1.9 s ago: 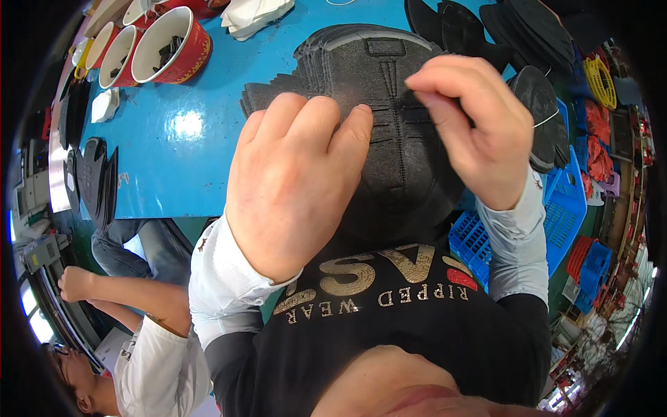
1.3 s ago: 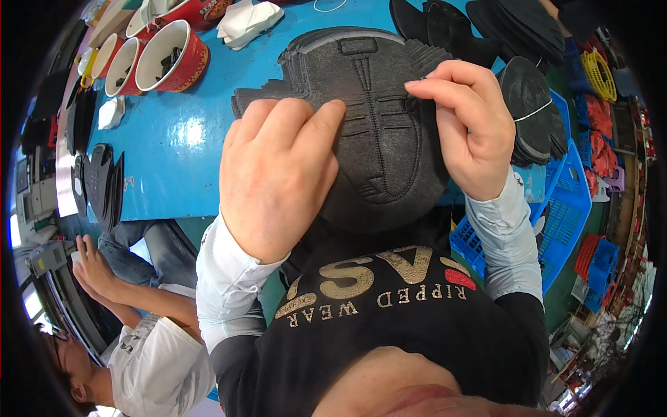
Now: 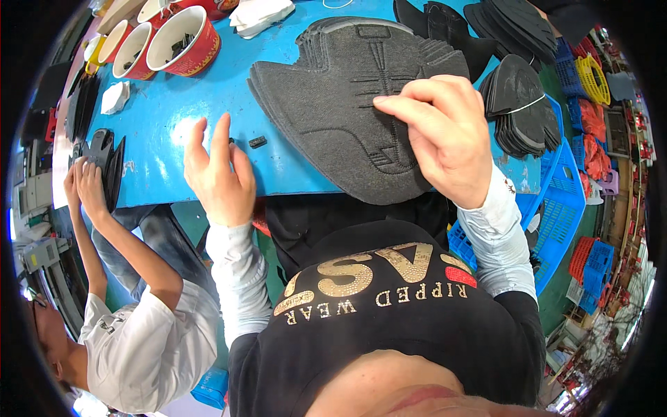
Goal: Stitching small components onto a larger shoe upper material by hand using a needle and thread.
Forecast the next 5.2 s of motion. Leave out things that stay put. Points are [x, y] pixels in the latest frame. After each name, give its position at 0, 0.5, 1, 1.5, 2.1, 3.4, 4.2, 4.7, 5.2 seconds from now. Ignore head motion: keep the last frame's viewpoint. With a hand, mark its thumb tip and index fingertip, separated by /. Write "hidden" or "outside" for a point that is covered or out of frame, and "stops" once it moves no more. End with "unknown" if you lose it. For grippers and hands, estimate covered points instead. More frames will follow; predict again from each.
thin bundle of black strips: [257, 142] [257, 142] [257, 142] [257, 142] [257, 142] [359, 202] [391, 213] hidden hidden
left hand: [227, 149]/[223, 114] [344, 151]/[358, 117] [306, 157]/[314, 125] [287, 193]/[295, 170] [220, 179]/[202, 160] [363, 220]/[347, 201] [393, 225]/[386, 210] [355, 146]/[372, 123] [372, 146]/[399, 104]
right hand: [411, 122]/[387, 108] [399, 124]/[382, 110] [450, 118]/[454, 96] [445, 166]/[446, 155] [480, 86]/[476, 79] [376, 200]/[390, 187] [408, 210]/[421, 187] [421, 106]/[423, 93] [424, 106]/[424, 93]

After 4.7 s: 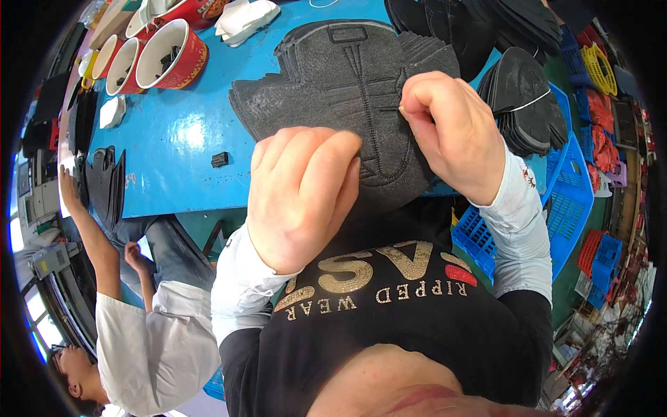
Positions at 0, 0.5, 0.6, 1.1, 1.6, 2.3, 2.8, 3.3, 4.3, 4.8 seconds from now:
thick bundle of black strips: [220, 160] [220, 160] [220, 160] [220, 160] [220, 160] [220, 160] [220, 160] [220, 160] [344, 193] [377, 212]
thin bundle of black strips: hidden hidden hidden [389, 196] hidden hidden hidden hidden [254, 152] [254, 152]
left hand: [341, 161]/[353, 140] [360, 158]/[386, 113] [357, 159]/[384, 114] [378, 209]/[379, 191] [367, 225]/[368, 214] [327, 163]/[342, 126] [322, 163]/[346, 116] [263, 163]/[263, 138] [346, 234]/[329, 190] [379, 220]/[384, 198]
right hand: [410, 114]/[410, 102] [414, 114]/[412, 101] [419, 118]/[414, 108] [398, 196]/[401, 188] [376, 217]/[387, 201] [372, 125]/[367, 112] [386, 131]/[374, 120] [421, 162]/[404, 161] [362, 214]/[366, 202] [404, 214]/[425, 191]

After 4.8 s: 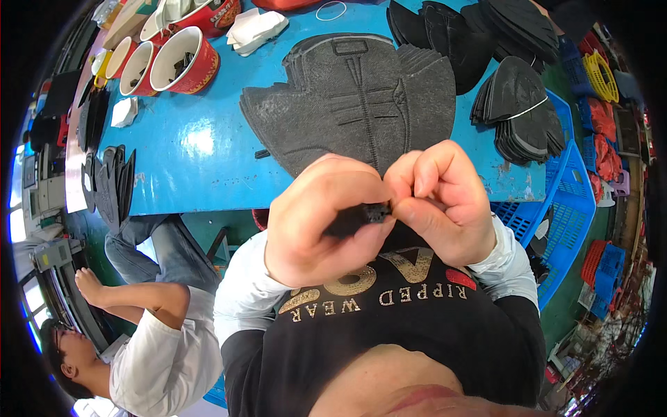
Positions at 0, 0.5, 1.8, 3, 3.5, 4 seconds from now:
thick bundle of black strips: [375, 213] hidden [368, 199] hidden hidden hidden
left hand: [376, 218]/[379, 194] [339, 157]/[353, 122] [368, 219]/[366, 193] [341, 135]/[372, 98] [345, 120]/[370, 92] [374, 219]/[366, 193]
right hand: [399, 211]/[417, 188] [402, 115]/[401, 104] [381, 205]/[383, 202] [402, 100]/[397, 84] [434, 101]/[421, 83] [378, 208]/[386, 195]

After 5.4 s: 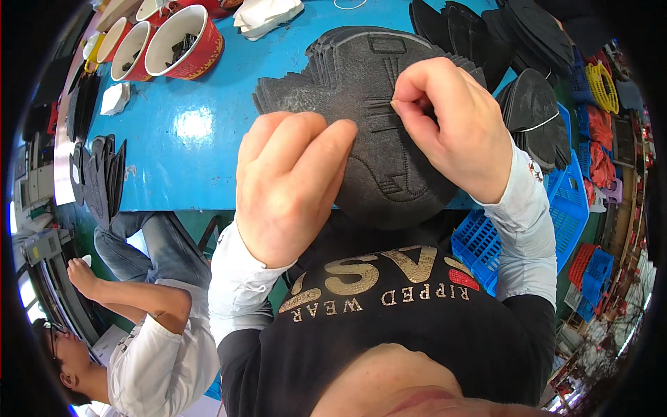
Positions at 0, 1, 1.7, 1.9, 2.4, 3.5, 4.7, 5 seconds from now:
left hand: [333, 145]/[347, 123] [338, 138]/[366, 102] [389, 233]/[378, 210] [394, 235]/[385, 212] [400, 267]/[404, 232] [318, 154]/[341, 129] [340, 151]/[370, 115] [335, 147]/[369, 111]
right hand: [405, 101]/[407, 90] [412, 116]/[398, 105] [380, 228]/[391, 214] [382, 219]/[396, 202] [400, 236]/[424, 210] [422, 117]/[430, 113] [419, 120]/[406, 111] [412, 122]/[399, 112]

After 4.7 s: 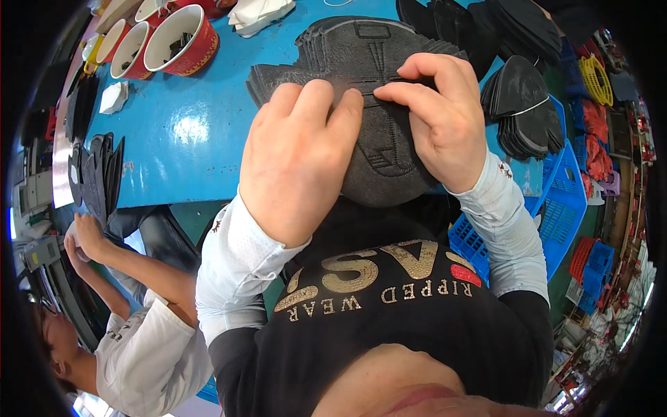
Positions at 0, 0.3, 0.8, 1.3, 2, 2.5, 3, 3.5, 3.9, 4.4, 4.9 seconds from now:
thick bundle of black strips: hidden hidden [282, 200] [299, 210] [334, 194] [395, 206] [383, 204] [385, 191] [375, 168] [388, 173] hidden
left hand: [330, 132]/[357, 96] [325, 129]/[356, 92] [297, 189]/[290, 168] [314, 209]/[308, 191] [327, 208]/[328, 186] [385, 216]/[395, 194] [389, 219]/[386, 190] [383, 207]/[394, 165] [377, 196]/[365, 133] [367, 176]/[390, 147] [381, 175]/[394, 143]
right hand: [406, 102]/[392, 92] [399, 103]/[385, 93] [396, 201]/[388, 176] [391, 189]/[392, 185] [489, 77]/[485, 78] [400, 208]/[410, 204] [390, 201]/[397, 197] [398, 189]/[416, 169] [418, 168]/[429, 141] [415, 167]/[426, 147] [413, 158]/[439, 155]

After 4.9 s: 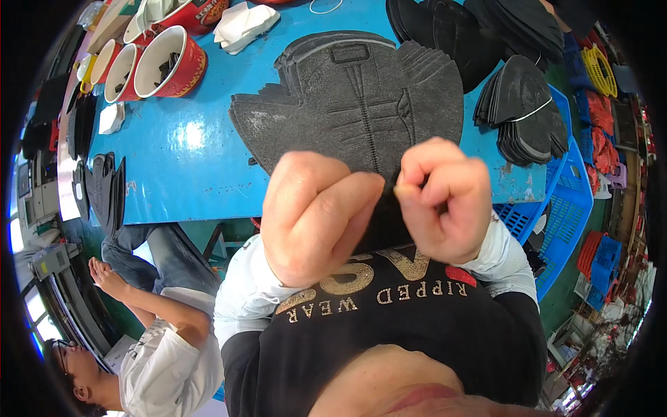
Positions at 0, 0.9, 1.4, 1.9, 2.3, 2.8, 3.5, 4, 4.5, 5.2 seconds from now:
thick bundle of black strips: hidden hidden hidden hidden hidden [362, 241] hidden hidden [380, 219] hidden
left hand: [366, 203]/[374, 177] [354, 155]/[382, 119] [355, 152]/[380, 119] [389, 245]/[407, 209] [391, 255]/[415, 230] [387, 245]/[387, 215] [336, 175]/[352, 154] [344, 144]/[373, 108] [389, 244]/[368, 214] [368, 235]/[361, 216]
right hand: [397, 187]/[423, 187] [410, 121]/[417, 112] [413, 124]/[403, 115] [377, 240]/[385, 218] [382, 247]/[383, 213] [387, 238]/[412, 237] [410, 107]/[413, 101] [407, 107]/[402, 96] [396, 218]/[396, 203] [368, 224]/[376, 206]

